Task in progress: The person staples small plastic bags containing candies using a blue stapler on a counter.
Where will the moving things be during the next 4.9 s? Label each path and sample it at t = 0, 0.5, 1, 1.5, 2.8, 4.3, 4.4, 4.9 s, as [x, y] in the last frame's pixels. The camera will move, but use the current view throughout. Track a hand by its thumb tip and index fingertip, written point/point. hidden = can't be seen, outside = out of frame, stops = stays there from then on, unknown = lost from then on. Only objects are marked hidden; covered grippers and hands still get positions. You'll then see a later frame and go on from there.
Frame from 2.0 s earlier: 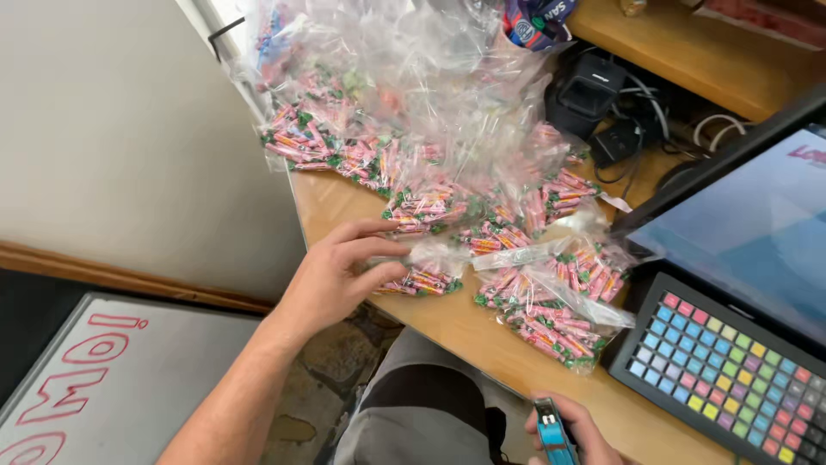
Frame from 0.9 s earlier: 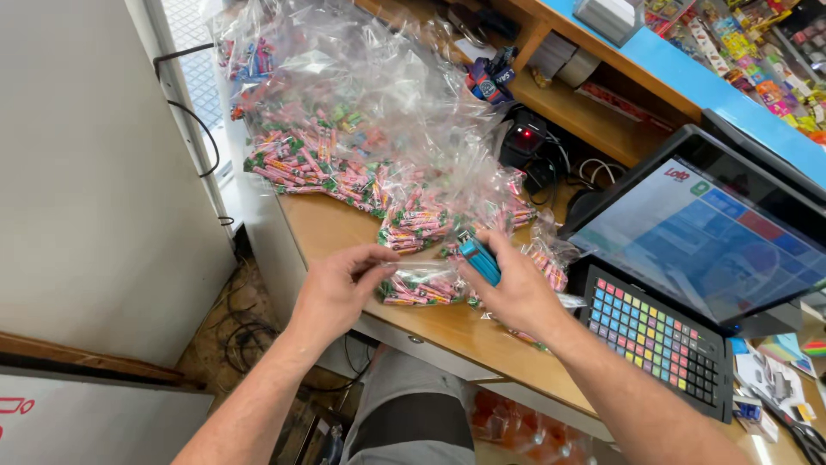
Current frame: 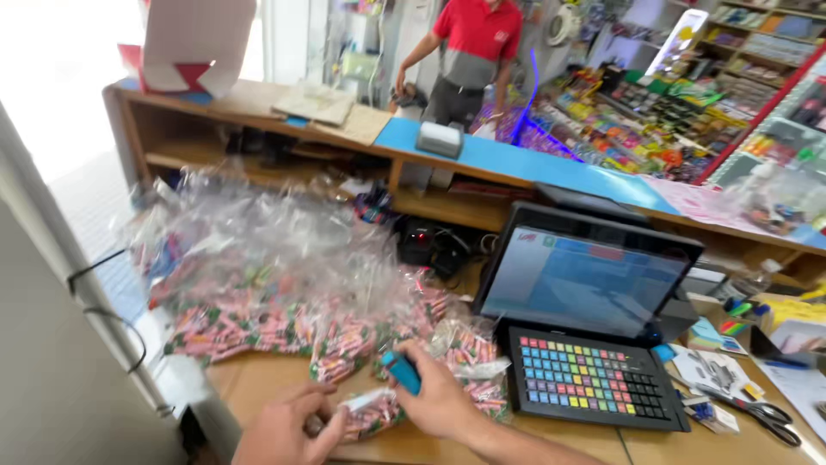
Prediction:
blue stapler: [401, 372] [391, 380] [414, 385] [413, 387] [386, 393] outside outside [468, 409]
small clear bag of pink candies: [368, 413] [368, 415] [379, 413] [358, 411] [342, 418] [479, 340] stops
small clear bag of pink candies: hidden hidden hidden hidden hidden hidden [443, 302] [454, 288]
left hand: [344, 412]/[328, 424] [374, 403]/[364, 387] [383, 396]/[374, 395] [352, 405]/[346, 398] [332, 409]/[331, 401] [474, 323]/[447, 265] [465, 299]/[466, 293] [442, 234]/[452, 237]
right hand: [396, 387]/[388, 369] [382, 398]/[384, 373] [433, 386]/[411, 365] [428, 401]/[407, 366] [402, 407]/[378, 368] outside/[591, 449] outside/[567, 441] [436, 446]/[454, 389]

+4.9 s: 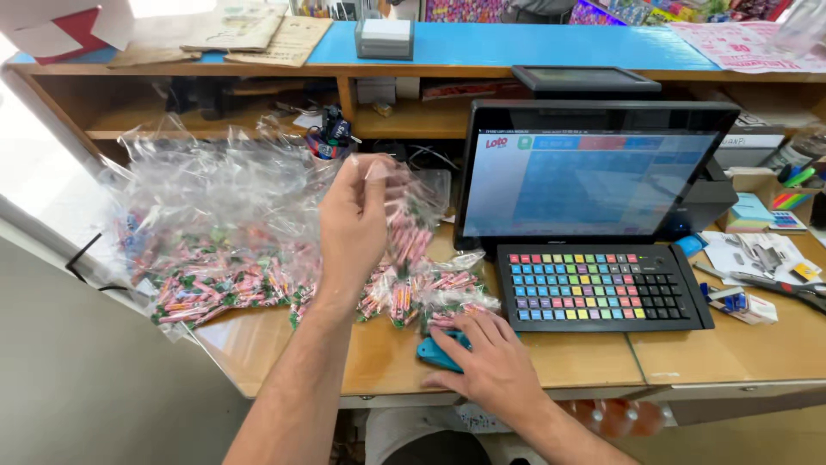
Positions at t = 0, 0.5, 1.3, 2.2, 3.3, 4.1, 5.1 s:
blue stapler: [445, 350] [464, 334] stops
small clear bag of pink candies: [404, 230] [396, 361] [368, 356] [355, 361] [375, 356] [363, 352] [355, 355]
left hand: [379, 168]/[393, 169] [379, 309]/[402, 314] [335, 334]/[342, 334] [321, 331]/[334, 329] [327, 344]/[331, 332] [323, 345]/[333, 329] [313, 369]/[322, 363]
right hand: [420, 385]/[434, 329] [399, 397]/[412, 304] [391, 308]/[391, 320] [398, 306]/[385, 291] [400, 353]/[366, 335] [392, 338]/[382, 296] [390, 324]/[378, 313]

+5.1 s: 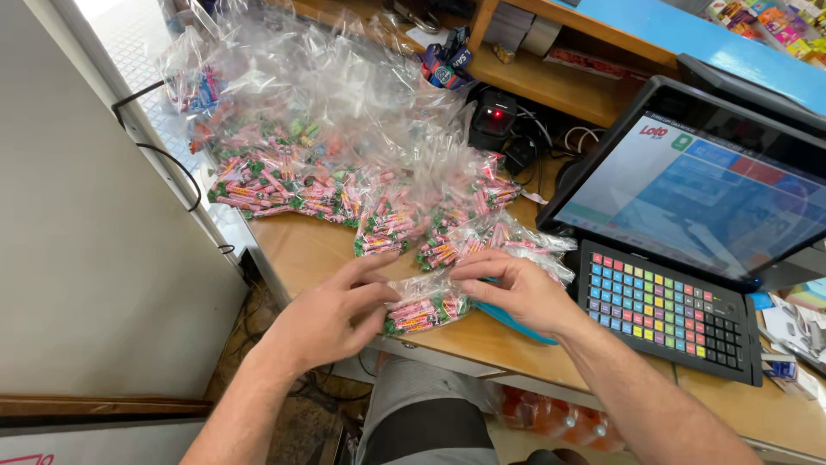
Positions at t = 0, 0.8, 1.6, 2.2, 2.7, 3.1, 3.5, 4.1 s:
blue stapler: [516, 319] [502, 314] [497, 306] [514, 292] [487, 301] [606, 396] [572, 414] [493, 322]
small clear bag of pink candies: [423, 306] [434, 308] [458, 316] [450, 314] [456, 320] [489, 315] [515, 268] [515, 262]
left hand: [380, 306]/[391, 304] [431, 290]/[423, 287] [459, 303]/[455, 298] [428, 291]/[430, 287] [450, 290]/[450, 287] [487, 332]/[476, 297] [533, 290]/[538, 261] [423, 225]/[364, 179]
right hand: [464, 286]/[452, 271] [498, 351]/[504, 296] [509, 319]/[497, 284] [521, 310]/[517, 268] [485, 329]/[492, 281] [584, 402]/[584, 382] [553, 428]/[580, 382] [470, 339]/[498, 292]

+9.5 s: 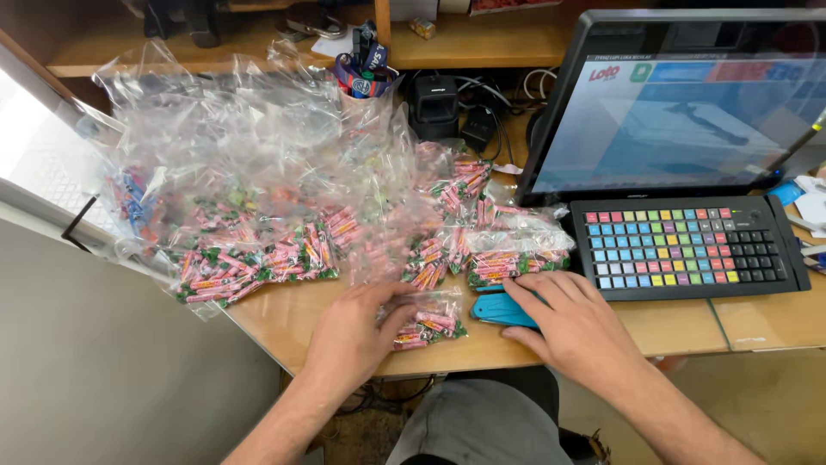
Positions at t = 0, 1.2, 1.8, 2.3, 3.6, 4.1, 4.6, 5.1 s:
blue stapler: [508, 309] [510, 313] [514, 307] [505, 303] [620, 445] [524, 366] [495, 315] [512, 319]
small clear bag of pink candies: [426, 322] [471, 341] [471, 334] [471, 335] [539, 254] [514, 254] stops
small clear bag of pink candies: [426, 261] [426, 261] [426, 261] [426, 261] [426, 261] [426, 261] [407, 268] [388, 280]
left hand: [414, 307]/[413, 292] [461, 312]/[461, 313] [464, 316]/[455, 300] [449, 311]/[448, 287] [568, 302]/[577, 256] [468, 269]/[452, 242] [361, 266]/[364, 260] [340, 235]/[337, 239]
right hand: [506, 334]/[505, 283] [517, 334]/[498, 290] [513, 329]/[514, 288] [512, 322]/[502, 280] [599, 448]/[605, 403] [491, 397]/[505, 340] [464, 337]/[484, 276] [425, 243]/[416, 229]

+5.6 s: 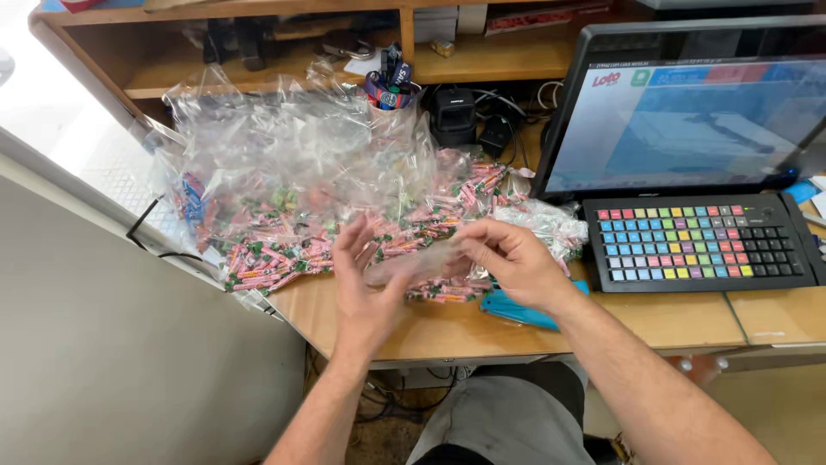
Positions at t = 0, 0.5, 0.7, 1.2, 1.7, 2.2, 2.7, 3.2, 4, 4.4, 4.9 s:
blue stapler: [529, 307] [529, 307] [529, 307] [529, 307] [529, 307] [529, 307] [517, 326] [507, 313] [509, 315] [527, 279] [498, 305]
small clear bag of pink candies: [432, 274] [419, 301] [424, 304] [425, 301] [424, 302] [437, 303] [424, 311] [461, 326] [470, 323] [466, 315] [472, 314]
left hand: [416, 269]/[360, 225] [378, 271]/[388, 263] [371, 281]/[395, 283] [385, 280]/[379, 247] [379, 285]/[385, 285] [432, 290]/[417, 279] [411, 300]/[400, 301] [448, 316]/[447, 306] [467, 312]/[464, 298] [437, 303]/[439, 298] [468, 294]/[469, 287]
right hand: [463, 244]/[448, 240] [446, 261]/[435, 251] [463, 262]/[442, 253] [450, 285]/[440, 241] [468, 272]/[457, 271] [456, 283]/[447, 273] [510, 355]/[534, 312] [528, 310]/[514, 283] [519, 316]/[524, 291] [539, 286]/[542, 253] [504, 316]/[515, 279]

